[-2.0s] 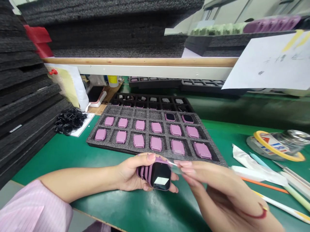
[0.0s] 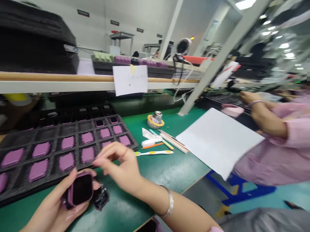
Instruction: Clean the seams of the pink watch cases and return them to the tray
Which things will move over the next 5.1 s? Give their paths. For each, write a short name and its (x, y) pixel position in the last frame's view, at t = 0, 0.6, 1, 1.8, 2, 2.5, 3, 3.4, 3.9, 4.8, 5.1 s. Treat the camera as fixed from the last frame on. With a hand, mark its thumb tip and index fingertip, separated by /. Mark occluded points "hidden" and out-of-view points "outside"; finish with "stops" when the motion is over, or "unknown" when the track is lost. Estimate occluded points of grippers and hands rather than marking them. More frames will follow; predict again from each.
pink watch case: (80, 189) (77, 188) (76, 190) (73, 187) (76, 180) (79, 173) (81, 174) (84, 175) (83, 175) (84, 176) (81, 184)
pink watch case: (69, 197) (64, 198) (64, 200) (62, 197) (64, 184) (66, 176) (68, 178) (72, 178) (72, 179) (72, 178) (68, 184)
pink watch case: (65, 200) (58, 203) (57, 205) (55, 204) (56, 189) (59, 180) (61, 182) (65, 182) (65, 183) (65, 182) (61, 189)
white wiping cloth: (149, 135) (149, 135) (149, 135) (149, 135) (149, 135) (148, 136) (159, 120) (141, 123) (86, 178) (99, 171) (100, 167)
left hand: (83, 171)/(92, 173) (69, 166)/(91, 173) (69, 169)/(91, 175) (65, 170)/(89, 171) (79, 180)/(88, 168) (84, 172)/(87, 162) (87, 174)/(90, 164) (91, 180)/(91, 166) (90, 181)/(88, 169) (91, 180)/(92, 169) (86, 189)/(93, 174)
right hand: (91, 163)/(99, 166) (78, 202)/(76, 170) (80, 200)/(75, 171) (84, 204)/(76, 203) (90, 186)/(85, 182) (146, 134)/(147, 131) (157, 112)/(160, 109) (137, 115)/(140, 119) (82, 164)/(84, 167) (91, 157)/(95, 162) (90, 153)/(99, 156)

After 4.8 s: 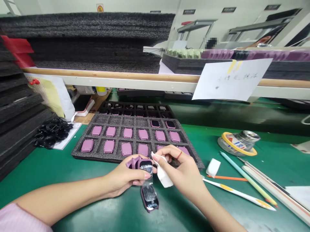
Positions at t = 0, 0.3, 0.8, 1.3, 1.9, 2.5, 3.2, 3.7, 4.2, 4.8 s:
pink watch case: (146, 168) (148, 177) (148, 174) (148, 174) (147, 173) (148, 176) (140, 124) stops
pink watch case: (135, 164) (136, 169) (136, 168) (136, 176) (134, 177) (134, 179) (135, 180) (138, 170) (144, 173) (144, 174)
pink watch case: (130, 164) (130, 169) (129, 168) (130, 178) (129, 179) (128, 181) (126, 180) (127, 176) (132, 176) (131, 177)
white wiping cloth: (164, 173) (171, 171) (194, 190) hidden hidden (203, 201) stops
clear protective film: hidden hidden hidden hidden hidden hidden hidden (137, 172) (160, 153) (154, 161)
left hand: (155, 176)/(151, 164) (156, 186)/(155, 171) (153, 181)/(157, 169) (143, 153)/(153, 167) (142, 155)/(149, 169) (142, 155)/(153, 172) (146, 168)/(147, 176) (137, 148)/(147, 171) (140, 150)/(157, 168) (141, 151)/(154, 172)
right hand: (154, 154)/(155, 159) (160, 151)/(162, 155) (167, 172)/(175, 177) (159, 178)/(156, 180) (150, 187)/(146, 179) (144, 187)/(147, 160) (138, 122)/(139, 118) (137, 182)/(143, 177) (170, 148)/(170, 153) (163, 175)/(157, 169)

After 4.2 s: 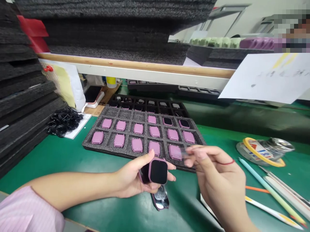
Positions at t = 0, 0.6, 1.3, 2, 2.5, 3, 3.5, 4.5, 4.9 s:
pink watch case: (158, 171) (158, 172) (158, 178) (157, 173) (142, 120) (138, 117) stops
pink watch case: (145, 173) (144, 175) (146, 173) (144, 174) (148, 175) (152, 188) (154, 168) (158, 174) (158, 172)
clear protective film: (178, 153) (172, 161) hidden hidden hidden hidden hidden hidden hidden
left hand: (156, 147)/(172, 168) (157, 149)/(170, 172) (162, 156)/(165, 175) (157, 147)/(166, 171) (170, 193)/(159, 175) (159, 157)/(169, 193) (154, 146)/(162, 163) (156, 149)/(174, 170) (156, 149)/(167, 168)
right hand: (193, 149)/(189, 154) (182, 177)/(178, 171) (153, 185)/(157, 160) (156, 180)/(157, 159) (138, 123)/(142, 115) (139, 140)/(137, 127) (158, 174)/(160, 162) (178, 158)/(178, 157) (177, 197)/(160, 185)

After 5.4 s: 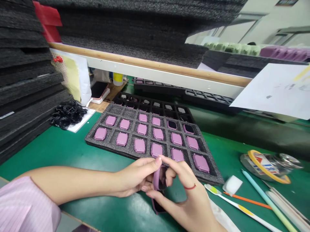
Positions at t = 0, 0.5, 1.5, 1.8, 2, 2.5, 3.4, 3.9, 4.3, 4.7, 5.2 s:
pink watch case: (158, 206) (158, 206) (158, 206) (158, 206) (158, 206) (156, 193) (153, 196) (156, 194) stops
pink watch case: (158, 177) (161, 177) (128, 113) (128, 110) stops
orange cleaning stick: (248, 200) (248, 200) (248, 200) (248, 200) (248, 200) (252, 197) outside outside outside outside outside
left hand: (166, 156)/(168, 176) (163, 149)/(165, 170) (173, 175)/(160, 184) (170, 168)/(160, 176) (170, 183)/(161, 182) (164, 206)/(156, 188) (157, 204)/(158, 192) (160, 202)/(159, 192) (162, 201)/(157, 192) stops
right hand: (153, 184)/(160, 156) (157, 187)/(164, 163) (123, 118)/(125, 111) (137, 137)/(134, 129) (178, 160)/(169, 148) (256, 194)/(258, 196) outside outside (184, 217)/(182, 220) (174, 217)/(173, 220) (172, 217)/(170, 219)

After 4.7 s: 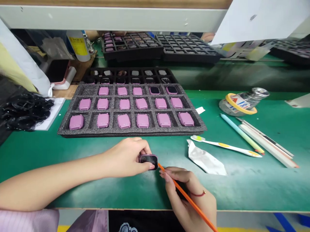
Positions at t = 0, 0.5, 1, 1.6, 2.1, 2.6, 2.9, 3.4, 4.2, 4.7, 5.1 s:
orange cleaning stick: (188, 198) (185, 196) (184, 193) (196, 185) (203, 173) (195, 189) (193, 189) (182, 193) (180, 194) (190, 192) (181, 193)
right hand: (167, 175)/(166, 178) (165, 176)/(163, 179) (164, 173)/(162, 175) (165, 164)/(165, 170) (169, 155)/(170, 159) (167, 170)/(168, 171) (166, 170)/(168, 171) (166, 173)/(165, 176) (165, 170)/(163, 176) (168, 172)/(170, 173) (166, 174)/(164, 177)

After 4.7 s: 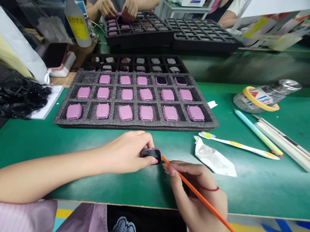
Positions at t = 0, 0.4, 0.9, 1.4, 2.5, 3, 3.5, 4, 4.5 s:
pink watch case: (151, 156) (151, 156) (151, 157) (147, 152) (154, 138) (156, 141) (153, 145) (150, 143) (125, 92)
orange cleaning stick: (198, 194) (187, 194) (280, 148) (259, 118) stops
clear protective film: hidden hidden hidden hidden (190, 99) (160, 148) hidden hidden hidden
left hand: (157, 160)/(151, 155) (156, 159)/(150, 155) (158, 165)/(152, 155) (183, 146)/(154, 147) (153, 114)/(171, 133) (152, 115)/(167, 137) (161, 125)/(155, 138) (147, 109)/(160, 132) (123, 85)/(119, 99)
right hand: (172, 170)/(173, 171) (169, 171)/(166, 174) (248, 134)/(242, 125) (205, 111)/(190, 107) (205, 97)/(201, 97) (163, 138)/(171, 119) (147, 154)/(148, 124) (146, 153)/(150, 125) (156, 130)/(159, 101)

